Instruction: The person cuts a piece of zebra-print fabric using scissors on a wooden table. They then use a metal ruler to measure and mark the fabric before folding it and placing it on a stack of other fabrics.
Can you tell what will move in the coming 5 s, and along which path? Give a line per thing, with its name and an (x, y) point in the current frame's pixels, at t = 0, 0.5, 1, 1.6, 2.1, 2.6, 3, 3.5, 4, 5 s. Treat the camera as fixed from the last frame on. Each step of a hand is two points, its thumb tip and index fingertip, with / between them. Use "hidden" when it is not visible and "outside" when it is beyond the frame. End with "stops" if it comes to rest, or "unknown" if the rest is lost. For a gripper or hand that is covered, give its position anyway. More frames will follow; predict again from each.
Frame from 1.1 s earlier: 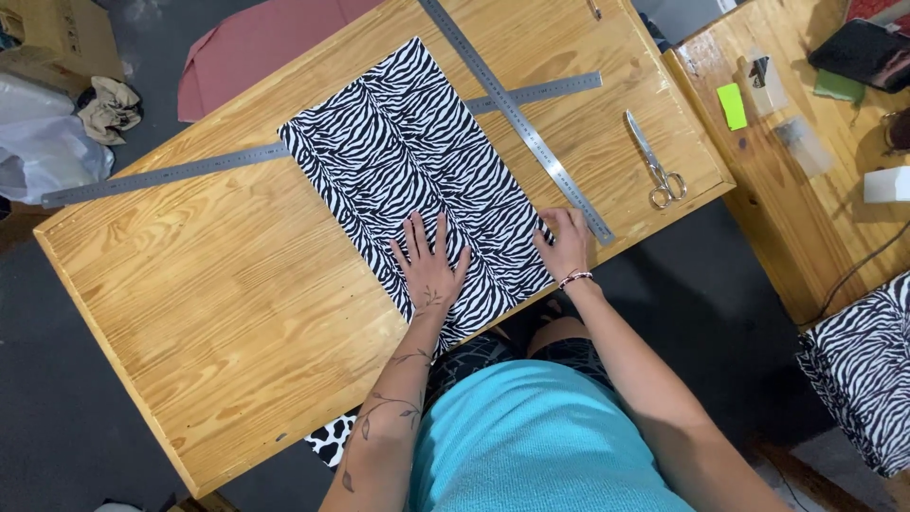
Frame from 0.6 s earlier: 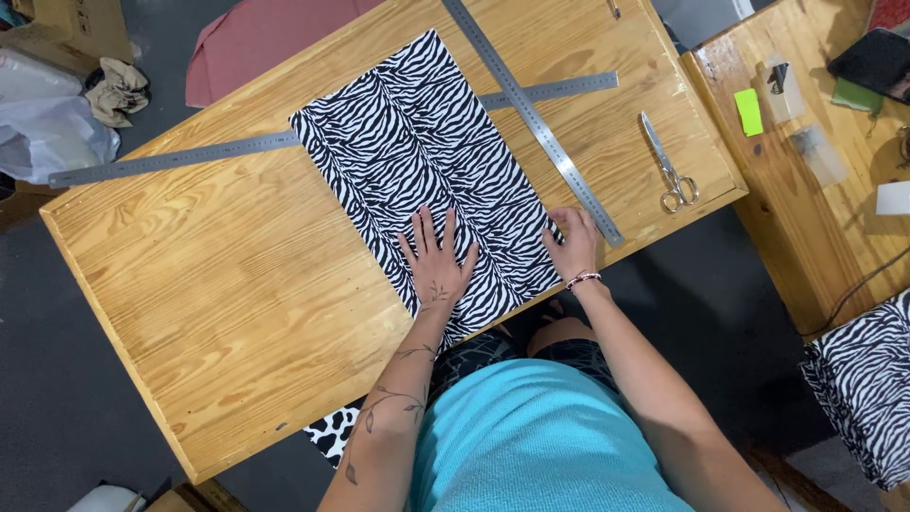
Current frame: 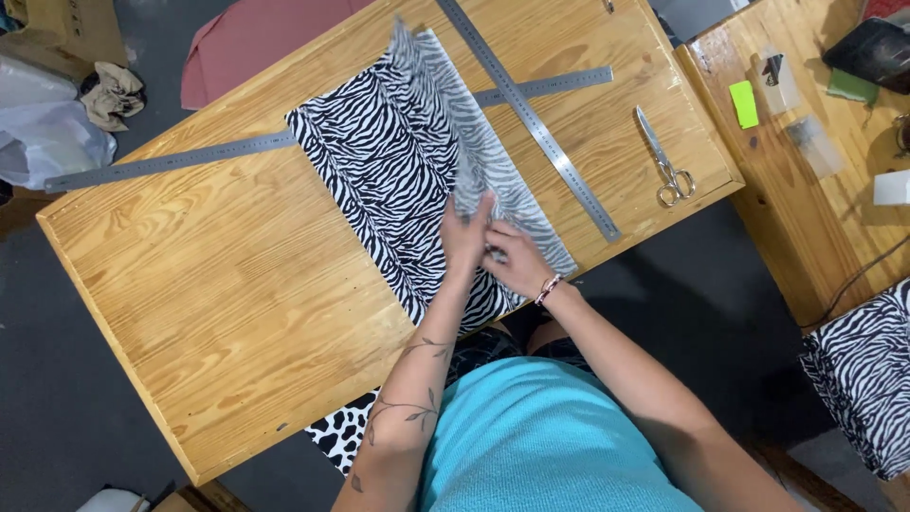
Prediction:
zebra-print fabric piece: (427, 185) (386, 221) (361, 223) stops
short metal ruler: (520, 108) (504, 87) (517, 68) (448, 17) (465, 8) stops
long metal ruler: (280, 139) (280, 139) (280, 139) (243, 113) (296, 87) (377, 44) (286, 114) (365, 145) (299, 156) (216, 191)
left hand: (494, 192)/(467, 185) (275, 289)/(261, 277) (323, 274)/(276, 265) (448, 245)/(368, 213) (453, 237)/(373, 210) (451, 249)/(370, 219) (442, 251)/(361, 225) (405, 236)/(350, 235) (320, 179)/(264, 186) (258, 189)/(211, 185)
right hand: (485, 251)/(478, 242) (564, 195)/(585, 169) (584, 120)/(581, 118) (546, 38)/(550, 18) (542, 81)/(539, 60) (502, 25)/(499, 17) (446, 91)/(446, 67) (526, 74)/(541, 56) (446, 83)/(455, 78) (401, 132)/(404, 93)

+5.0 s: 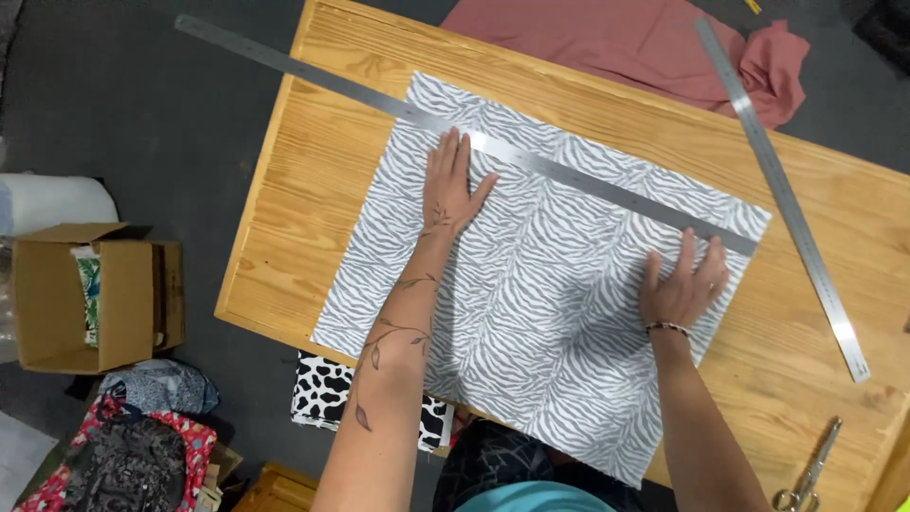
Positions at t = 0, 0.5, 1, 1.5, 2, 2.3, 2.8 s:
long metal ruler: (462, 137) (440, 121) (454, 124) (458, 135) (455, 134) (452, 132) (461, 132)
left hand: (496, 173)/(468, 133) (479, 158)/(433, 117) (481, 159)/(437, 118) (486, 162)/(454, 115) (491, 155)/(460, 114) (486, 157)/(451, 115) (487, 162)/(446, 119)

